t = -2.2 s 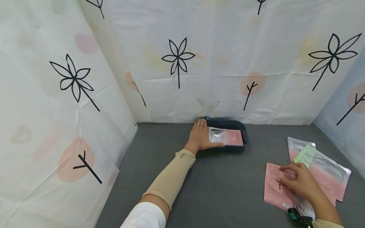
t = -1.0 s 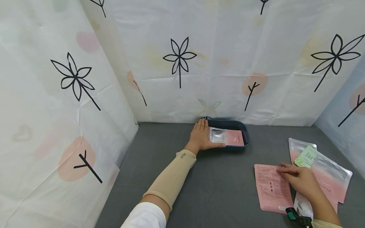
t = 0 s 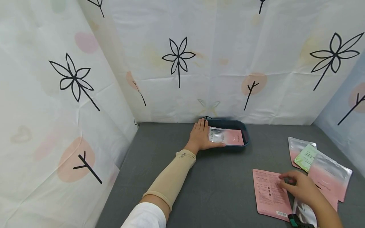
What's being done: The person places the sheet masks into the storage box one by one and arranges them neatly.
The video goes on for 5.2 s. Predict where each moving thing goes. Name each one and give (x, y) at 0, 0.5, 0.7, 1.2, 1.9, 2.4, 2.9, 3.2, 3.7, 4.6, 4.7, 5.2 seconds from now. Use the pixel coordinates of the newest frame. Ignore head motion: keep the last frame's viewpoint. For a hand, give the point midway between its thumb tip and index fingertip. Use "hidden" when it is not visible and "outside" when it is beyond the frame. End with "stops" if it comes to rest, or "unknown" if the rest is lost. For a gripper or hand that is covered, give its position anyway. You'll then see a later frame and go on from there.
pink sheet mask packet with printed text: (271, 194) (271, 194) (272, 194) (271, 194) (269, 194) (268, 189) (267, 179) (265, 174) (266, 159) (259, 140) (258, 141) (254, 141)
right hand: (278, 182) (277, 187) (274, 186) (271, 184) (268, 183) (266, 176) (268, 166) (270, 161) (275, 151) (271, 140) (270, 140) (267, 142)

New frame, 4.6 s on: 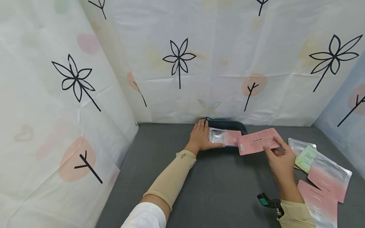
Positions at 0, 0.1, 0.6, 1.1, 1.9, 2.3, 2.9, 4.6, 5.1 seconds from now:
pink sheet mask packet with printed text: (259, 141) (257, 141) (254, 142) (251, 140) (241, 137) (224, 136) stops
right hand: (271, 141) (270, 141) (267, 142) (266, 144) (255, 142) (248, 143) (256, 149) unknown

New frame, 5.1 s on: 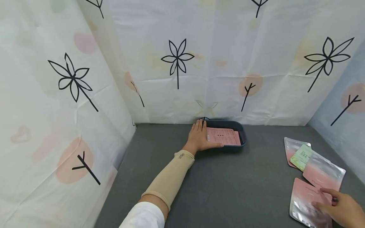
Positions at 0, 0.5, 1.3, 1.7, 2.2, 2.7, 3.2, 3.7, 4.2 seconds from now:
pink and silver sheet mask packet: (309, 203) (307, 204) (302, 193) (295, 183) (281, 166) (276, 151) (267, 144) (260, 139) (259, 137)

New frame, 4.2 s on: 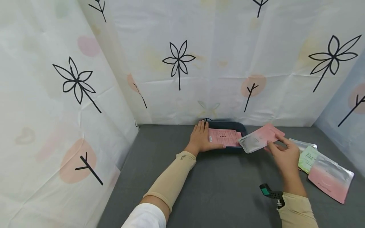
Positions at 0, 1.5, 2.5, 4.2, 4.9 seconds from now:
pink and silver sheet mask packet: (261, 138) (231, 135) (226, 138) stops
pink and silver sheet mask packet: (331, 177) (331, 177) (331, 177) hidden (322, 177)
right hand: (273, 138) (245, 143) (262, 150) unknown

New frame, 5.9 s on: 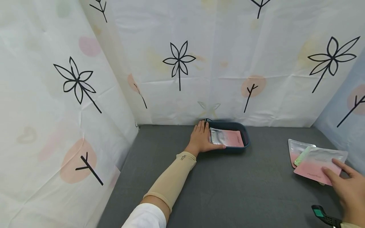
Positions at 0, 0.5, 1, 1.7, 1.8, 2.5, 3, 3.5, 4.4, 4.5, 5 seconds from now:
pink and silver sheet mask packet: (321, 165) (309, 156) (284, 146) (262, 139) (260, 138) (252, 140) (254, 139) (256, 137) (250, 135) (252, 135) (240, 136)
right hand: (334, 165) (322, 154) (292, 144) (271, 136) (269, 136) (259, 137) (262, 136) (263, 136) (252, 136) (253, 136) (247, 138)

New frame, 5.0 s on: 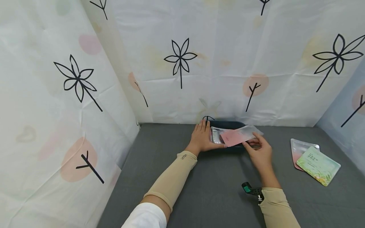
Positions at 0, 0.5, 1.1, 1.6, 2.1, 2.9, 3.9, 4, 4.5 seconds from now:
pink and silver sheet mask packet: (241, 135) (237, 133) (227, 136) stops
green sheet mask packet: (318, 165) (318, 165) (318, 165) (318, 165) (318, 165) (313, 166) stops
right hand: (248, 137) (250, 139) (247, 141) (259, 144) (306, 153) (335, 168) (327, 172) (326, 172) (326, 169)

